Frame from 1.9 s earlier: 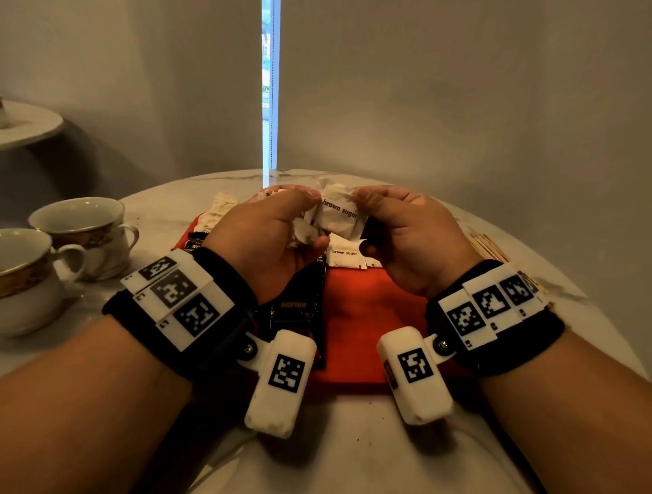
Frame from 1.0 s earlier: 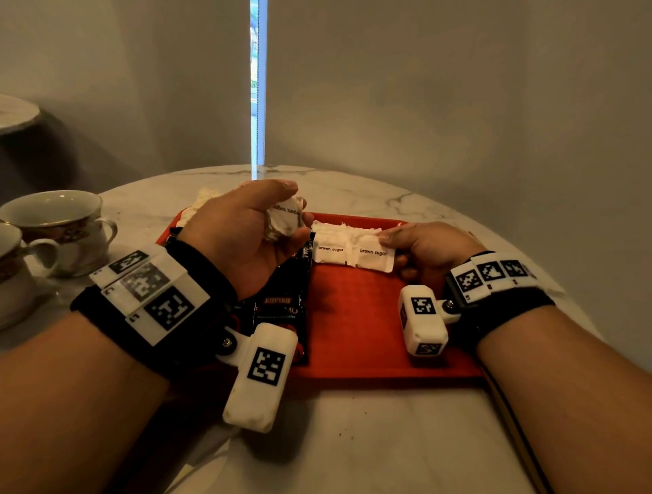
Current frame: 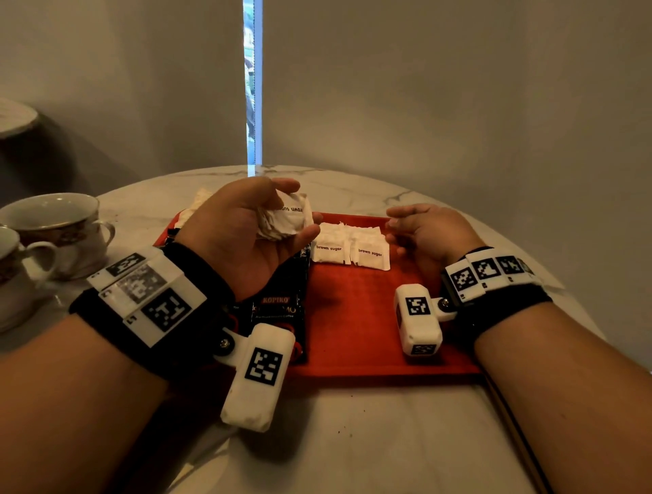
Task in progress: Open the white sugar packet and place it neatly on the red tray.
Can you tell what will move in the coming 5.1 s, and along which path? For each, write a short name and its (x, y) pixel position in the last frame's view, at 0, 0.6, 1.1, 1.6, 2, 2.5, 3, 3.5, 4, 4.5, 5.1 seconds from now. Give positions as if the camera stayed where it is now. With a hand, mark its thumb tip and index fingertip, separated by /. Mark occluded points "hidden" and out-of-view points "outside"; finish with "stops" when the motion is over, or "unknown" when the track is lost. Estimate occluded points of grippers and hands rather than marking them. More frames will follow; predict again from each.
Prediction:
bunch of white sugar packets: (277, 224) (287, 229) (288, 221) (287, 236) (286, 232) (278, 221) (277, 220) (277, 220) (274, 222) (282, 230) (285, 227)
white sugar packet: (288, 213) (319, 200) (343, 190) (330, 213) (320, 214) (338, 211) (339, 253) (331, 254) stops
white sugar packet: hidden hidden hidden hidden hidden (281, 216) (280, 214) (280, 215) (282, 214) (306, 207) (317, 192)
left hand: (286, 202)/(303, 185) (311, 199)/(307, 182) (295, 202)/(306, 185) (321, 197)/(314, 196) (308, 194)/(300, 191) (292, 184)/(293, 185) (290, 184)/(291, 187) (292, 185)/(295, 189) (278, 197)/(297, 187) (297, 200)/(311, 186) (301, 192)/(304, 182)
right hand: (391, 228)/(387, 216) (326, 216)/(329, 211) (348, 196)/(344, 187) (331, 209)/(322, 199) (330, 201)/(325, 202) (352, 208)/(351, 202) (358, 246)/(348, 245) (355, 249)/(348, 241) (352, 243)/(345, 235) (359, 203)/(354, 204) (330, 210)/(329, 207)

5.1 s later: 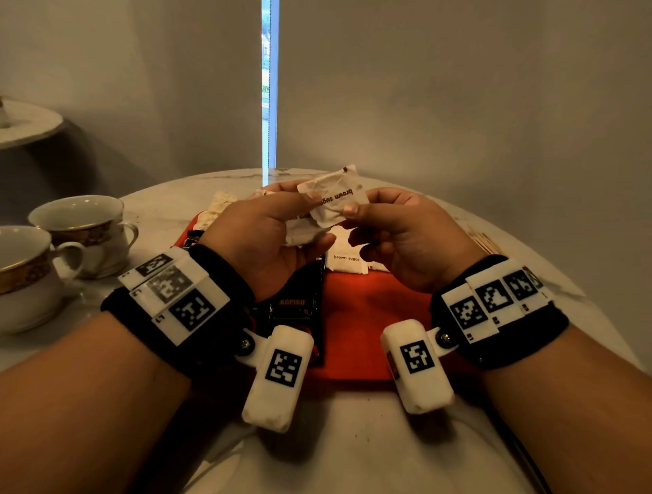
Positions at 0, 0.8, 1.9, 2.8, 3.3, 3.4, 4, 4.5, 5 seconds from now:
white sugar packet: (334, 196) (343, 216) (369, 194) (390, 261) (384, 264) stops
white sugar packet: hidden hidden (292, 222) (293, 222) (294, 222) (295, 223) (303, 220) (330, 209) (347, 200)
left hand: (319, 196)/(321, 186) (329, 198)/(326, 197) (311, 184)/(310, 189) (312, 186)/(310, 194) (312, 188)/(312, 194) (311, 190)/(314, 193) (299, 209)/(331, 192) (326, 202)/(324, 196) (311, 205)/(330, 192)
right hand: (347, 214)/(345, 211) (340, 209)/(337, 204) (391, 184)/(387, 183) (401, 252)/(394, 251) (403, 249)/(395, 247) (404, 249)/(395, 246) (411, 225)/(409, 230) (338, 216)/(336, 215) (356, 209)/(354, 204)

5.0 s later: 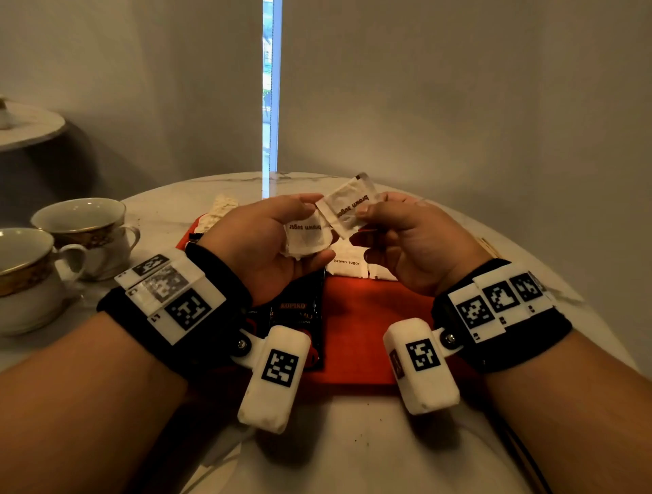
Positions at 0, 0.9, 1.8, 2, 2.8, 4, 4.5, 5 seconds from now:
bunch of white sugar packets: (306, 233) (302, 245) (295, 237) (292, 228) (290, 226) (299, 238) (303, 232) (302, 244)
white sugar packet: (348, 205) (340, 237) (331, 225) (359, 212) (348, 267) stops
white sugar packet: (308, 230) hidden hidden (294, 225) (293, 224) (329, 203) (364, 211) (344, 227)
left hand: (313, 209)/(331, 196) (332, 206)/(332, 207) (320, 195)/(321, 193) (309, 192)/(312, 199) (303, 191)/(310, 195) (323, 206)/(322, 191) (318, 201)/(330, 196) (328, 208)/(331, 201)
right hand: (358, 214)/(355, 209) (330, 222)/(335, 218) (349, 222)/(348, 219) (371, 207)/(374, 204) (367, 264)/(361, 256) (340, 222)/(337, 220) (357, 205)/(351, 197) (343, 210)/(339, 206)

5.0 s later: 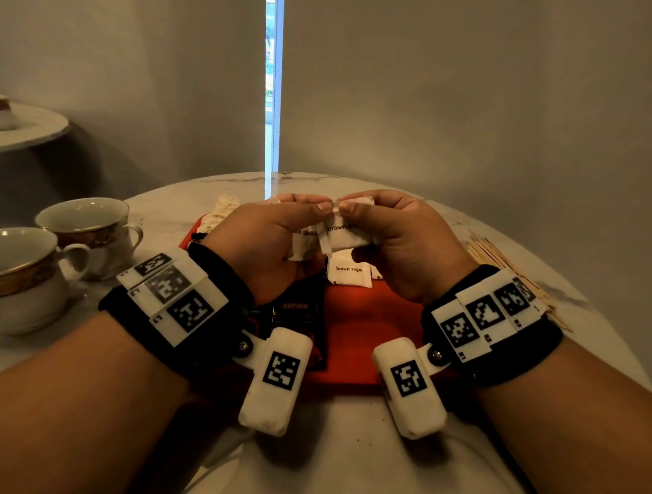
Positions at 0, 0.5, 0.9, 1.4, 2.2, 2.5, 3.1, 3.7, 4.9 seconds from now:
bunch of white sugar packets: (304, 243) (299, 242) (298, 241) (292, 228) (292, 229) (293, 229) (303, 238) (301, 237) (299, 243)
white sugar packet: (345, 226) (341, 228) (339, 230) (397, 239) (394, 272) (392, 273) (387, 278) stops
white sugar packet: hidden hidden hidden (294, 225) (296, 226) (300, 225) (328, 208) (343, 204) (340, 232)
left hand: (330, 208)/(332, 201) (326, 208)/(325, 198) (325, 210)/(320, 197) (304, 201)/(315, 192) (299, 210)/(317, 196) (294, 209)/(315, 198) (322, 209)/(331, 207) (321, 204)/(327, 194) (327, 200)/(328, 203)
right hand: (345, 210)/(341, 205) (358, 207)/(356, 212) (356, 214)/(353, 210) (403, 235)/(399, 231) (398, 267)/(394, 263) (400, 267)/(397, 261) (389, 218)/(401, 220) (346, 219)/(344, 215) (342, 212)/(343, 217)

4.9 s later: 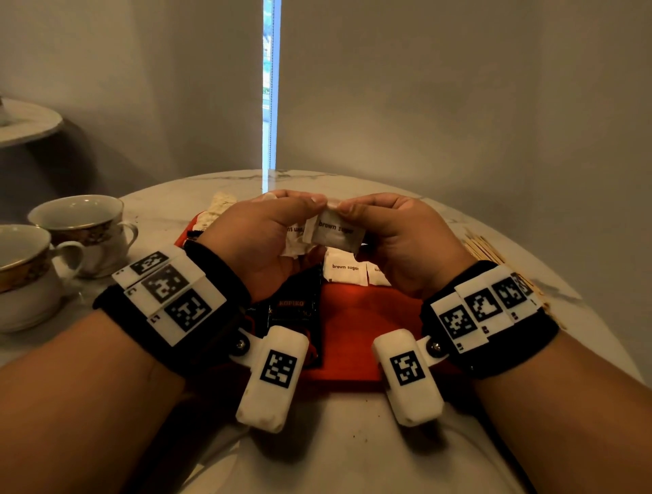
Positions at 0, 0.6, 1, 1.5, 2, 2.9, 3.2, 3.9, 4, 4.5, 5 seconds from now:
bunch of white sugar packets: (295, 240) (292, 236) (285, 226) (287, 226) (284, 225) (291, 239) (293, 239) (293, 241) (294, 240) (288, 238) (283, 235)
white sugar packet: (336, 228) (337, 223) (354, 244) (347, 273) stops
white sugar packet: hidden hidden (287, 224) (288, 224) (286, 221) (320, 212) (330, 213) (340, 227) (340, 229) (332, 229) (325, 224)
left hand: (323, 197)/(324, 200) (317, 194)/(319, 200) (306, 186)/(307, 191) (308, 188)/(311, 190) (290, 201)/(311, 190) (328, 202)/(318, 197) (322, 181)/(328, 201) (329, 206)/(327, 200) (329, 207)/(326, 201) (321, 194)/(313, 200) (314, 191)/(308, 195)
right hand: (338, 210)/(340, 214) (356, 212)/(355, 213) (366, 233)/(363, 232) (361, 263)/(356, 260) (361, 259)/(357, 258) (337, 220)/(332, 220) (336, 223)/(337, 222) (329, 218)/(332, 209) (335, 210)/(336, 211) (348, 213)/(346, 220) (355, 214)/(354, 219)

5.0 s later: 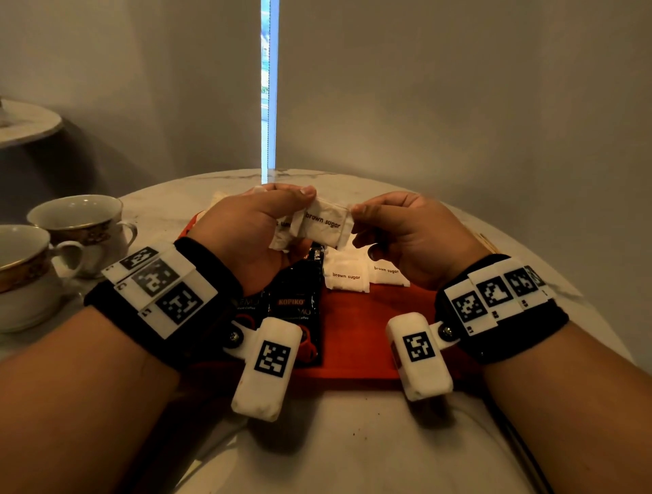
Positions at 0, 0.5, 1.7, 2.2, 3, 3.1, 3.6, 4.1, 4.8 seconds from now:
bunch of white sugar packets: (282, 234) (293, 232) (292, 223) (295, 225) (299, 223) (303, 228) (305, 232) (305, 225) (300, 239)
white sugar packet: (324, 222) (352, 218) (391, 276) stops
white sugar packet: hidden (295, 229) (296, 216) (315, 203) (328, 205) (337, 207) (337, 217) (364, 217) (338, 227)
left hand: (313, 190)/(307, 193) (319, 196)/(321, 202) (295, 210)/(318, 178) (316, 199)/(316, 185) (312, 207)/(326, 192) (319, 208)/(329, 195) (324, 209)/(327, 198) (308, 211)/(326, 199) (330, 197)/(327, 193)
right hand: (354, 213)/(353, 218) (361, 211)/(361, 209) (394, 271)/(389, 264) (393, 270)/(389, 265) (387, 232)/(393, 239) (382, 210)/(378, 225) (349, 232)/(346, 226) (364, 208)/(355, 203) (344, 218)/(346, 214)

